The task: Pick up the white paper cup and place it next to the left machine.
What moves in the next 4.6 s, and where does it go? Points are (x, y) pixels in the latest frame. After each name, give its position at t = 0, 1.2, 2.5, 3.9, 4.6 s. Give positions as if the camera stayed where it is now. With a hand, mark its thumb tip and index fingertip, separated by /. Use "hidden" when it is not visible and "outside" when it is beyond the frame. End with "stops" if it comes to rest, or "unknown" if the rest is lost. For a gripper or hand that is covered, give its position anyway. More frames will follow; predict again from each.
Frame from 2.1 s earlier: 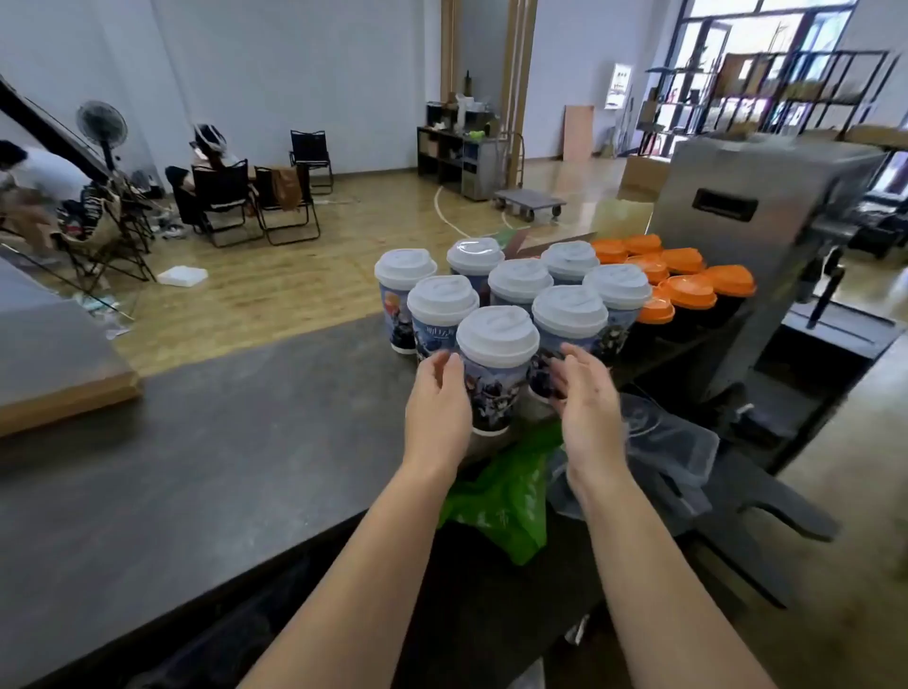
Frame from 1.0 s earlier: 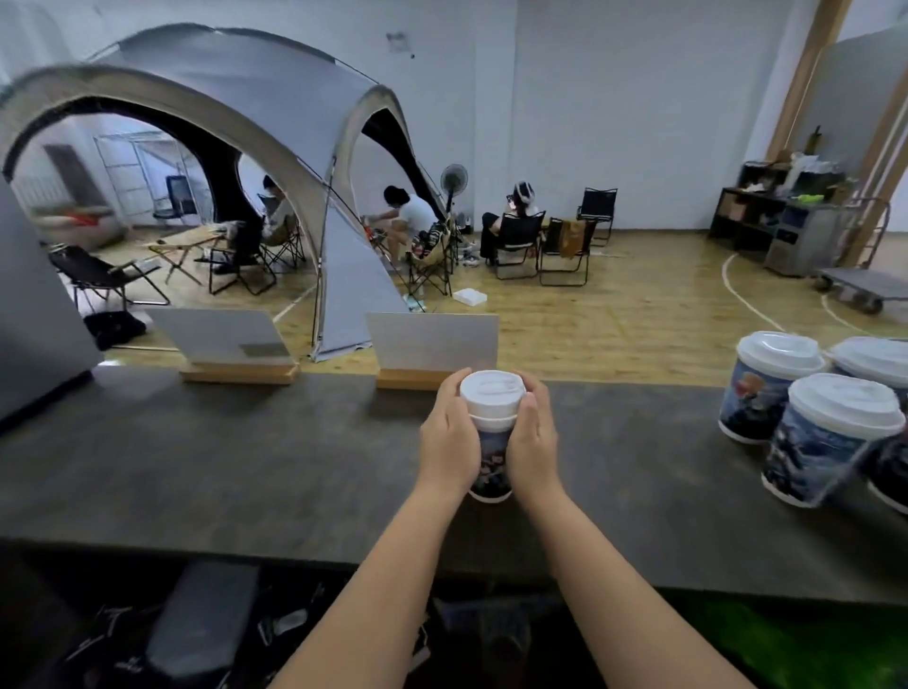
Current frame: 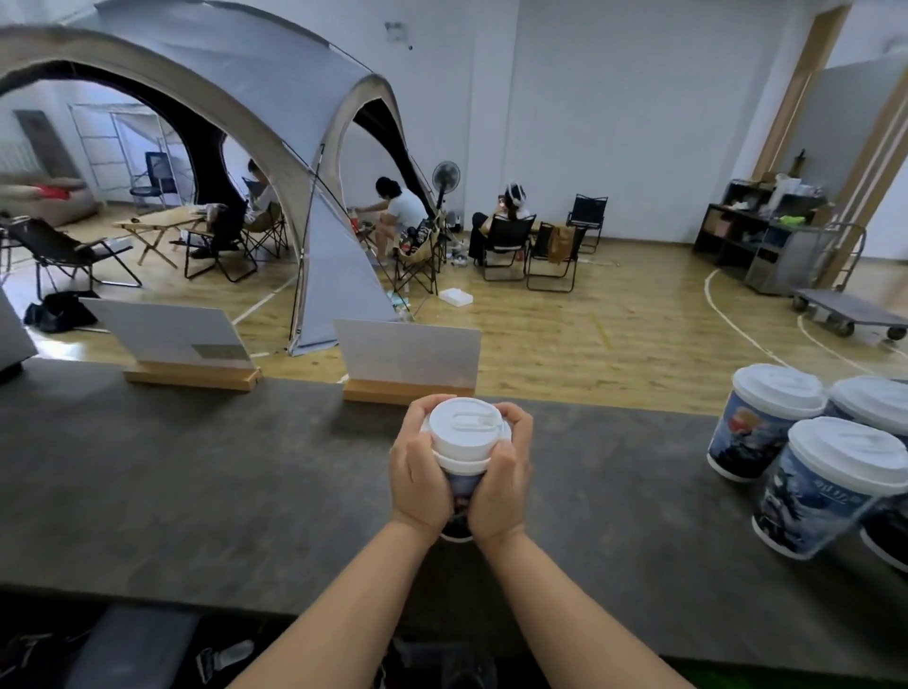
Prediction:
blue printed paper cup with white lid: (463, 469) (459, 459) (455, 456) (455, 446) (399, 468)
left hand: (434, 426)/(455, 404) (419, 419)/(446, 398) (427, 417)/(437, 400) (433, 430)/(436, 401) (372, 424)/(398, 399)
right hand: (494, 431)/(488, 410) (493, 419)/(473, 401) (485, 422)/(476, 402) (482, 436)/(483, 405) (441, 440)/(443, 413)

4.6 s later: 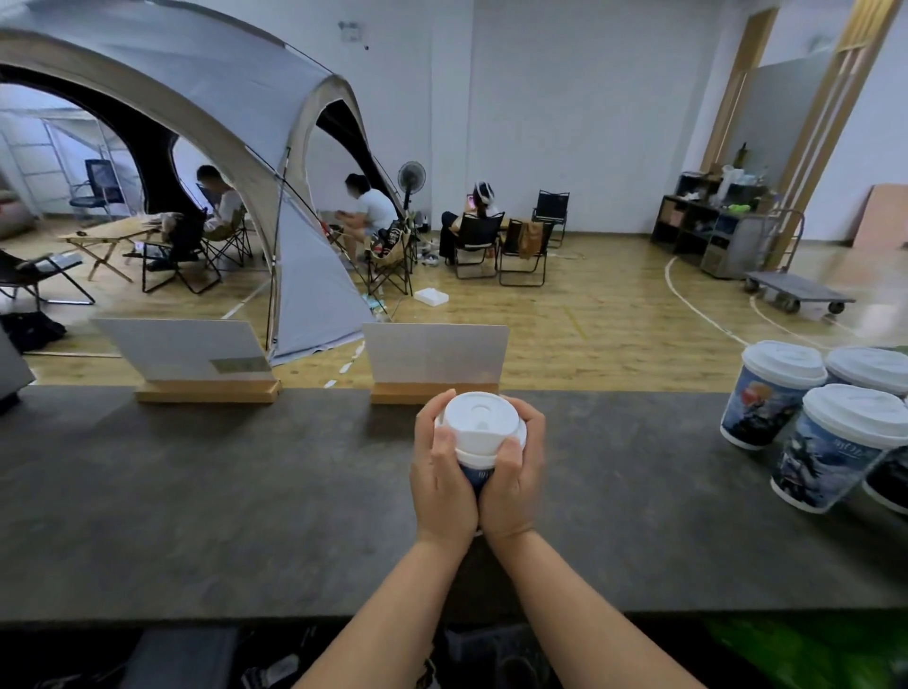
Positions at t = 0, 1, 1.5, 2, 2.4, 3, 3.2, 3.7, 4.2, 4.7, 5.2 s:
blue printed paper cup with white lid: (478, 460) (406, 467) (196, 472) outside (12, 375) (22, 378) (16, 378) stops
left hand: (442, 421)/(458, 396) (367, 435)/(387, 404) (148, 493)/(140, 451) outside (17, 407)/outside (21, 410)/outside (5, 421)/outside (16, 435)/(28, 419) (397, 482)/(416, 474) (717, 458)/(732, 454) (804, 404)/(795, 385)
right hand: (510, 431)/(500, 406) (430, 437)/(429, 408) (220, 426)/(230, 399) outside/(3, 349) outside/(22, 341) outside/(36, 348) outside/(56, 352) (173, 417)/(160, 418) (571, 505)/(541, 501) outside (902, 428)/(879, 412)

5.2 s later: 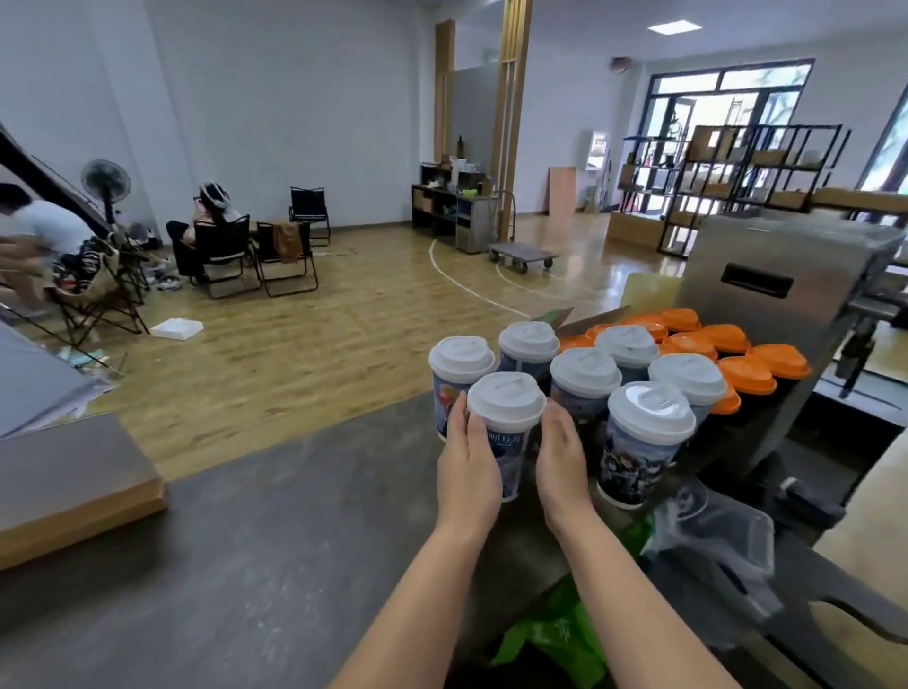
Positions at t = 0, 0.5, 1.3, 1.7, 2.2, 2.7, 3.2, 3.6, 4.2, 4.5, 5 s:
blue printed paper cup with white lid: (505, 433) (236, 566) outside outside outside outside outside outside outside outside outside
left hand: (470, 408)/(466, 385) (140, 521)/(189, 489) outside outside outside outside outside outside outside outside outside
right hand: (545, 404)/(532, 391) (246, 514)/(235, 488) outside outside outside outside outside outside outside outside outside

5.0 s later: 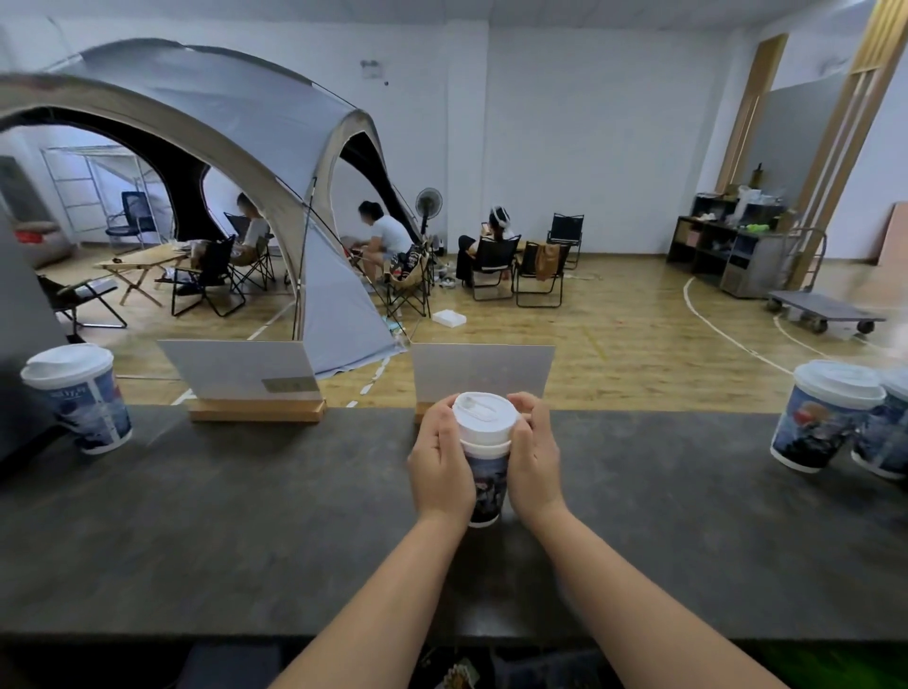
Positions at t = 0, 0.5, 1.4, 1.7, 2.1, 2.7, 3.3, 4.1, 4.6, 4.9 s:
blue printed paper cup with white lid: (484, 459) (481, 451) (484, 465) (482, 458) (481, 453) (474, 483) (364, 452) (4, 446) stops
left hand: (445, 409)/(467, 398) (448, 417)/(462, 402) (441, 417)/(460, 407) (451, 421)/(461, 405) (457, 416)/(460, 406) (482, 473)/(448, 433) (369, 464)/(338, 407) outside outside outside
right hand: (516, 417)/(504, 402) (513, 418)/(496, 404) (513, 431)/(514, 419) (512, 424)/(497, 403) (509, 425)/(498, 405) (524, 431)/(493, 425) (389, 430)/(389, 419) (36, 433)/(35, 416) (31, 438)/(46, 421) (58, 430)/(53, 416)

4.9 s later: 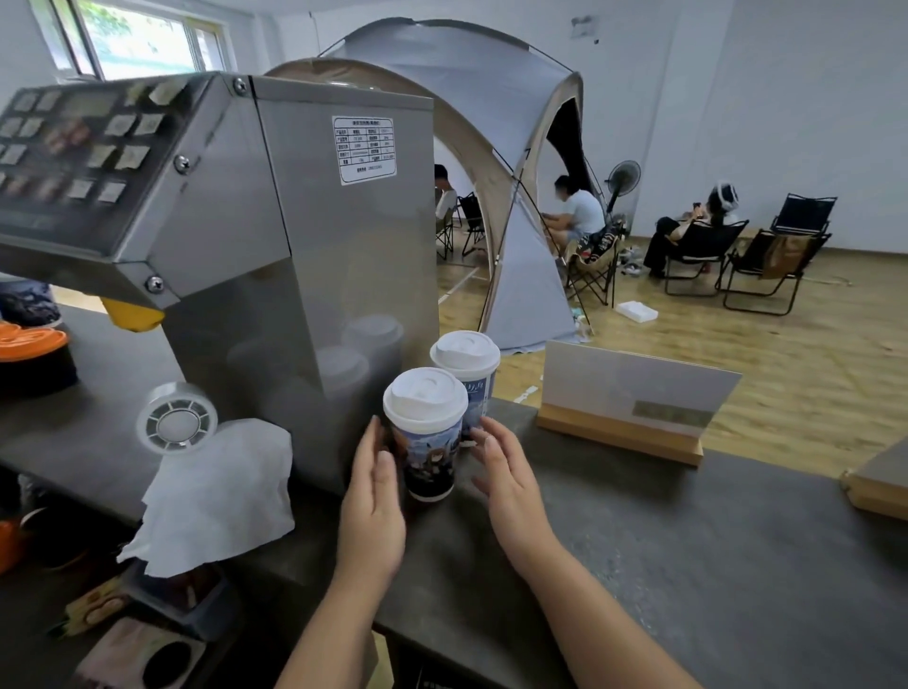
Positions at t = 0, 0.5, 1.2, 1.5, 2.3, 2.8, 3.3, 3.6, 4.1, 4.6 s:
left hand: (383, 450)/(379, 416) (562, 431)/(594, 433) outside outside outside outside outside outside outside outside
right hand: (484, 436)/(473, 416) (707, 459)/(681, 445) unknown

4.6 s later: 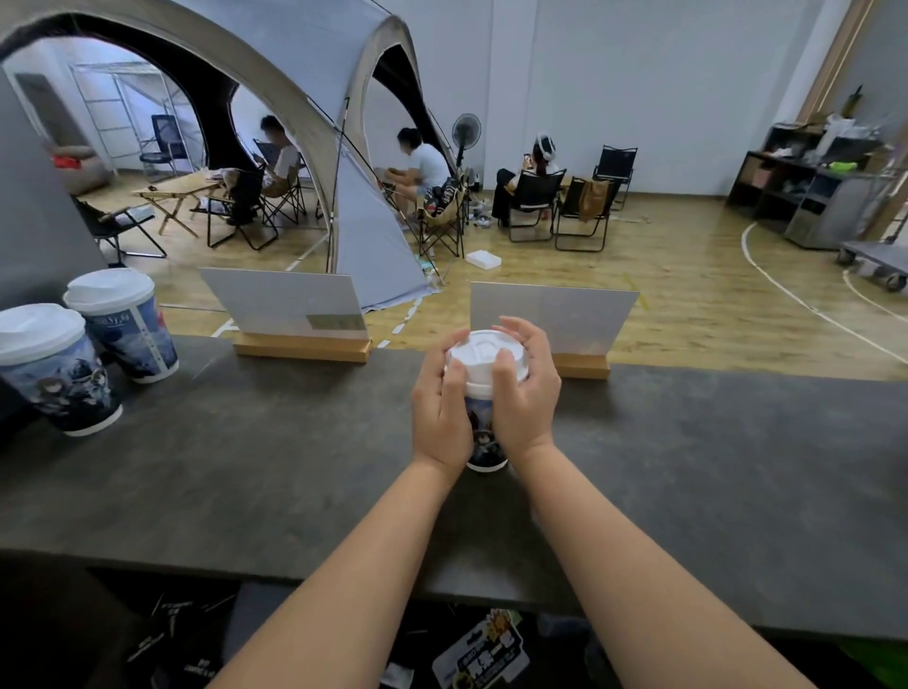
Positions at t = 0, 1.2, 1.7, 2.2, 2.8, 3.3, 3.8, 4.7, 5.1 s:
blue printed paper cup with white lid: (484, 402) (490, 399) (490, 396) (489, 389) (489, 388) (492, 389) (497, 390) (505, 389) (288, 394)
left hand: (458, 354)/(470, 332) (455, 352)/(486, 334) (447, 343)/(470, 324) (470, 339)/(475, 320) (469, 338)/(476, 318) (457, 351)/(475, 329) (467, 360)/(477, 334) (471, 355)/(471, 328) (205, 380)/(236, 352)
right hand: (501, 347)/(499, 324) (527, 358)/(502, 340) (524, 358)/(520, 328) (522, 351)/(503, 332) (521, 349)/(504, 332) (523, 348)/(502, 335) (531, 338)/(509, 329) (526, 349)/(498, 341) (317, 359)/(297, 344)

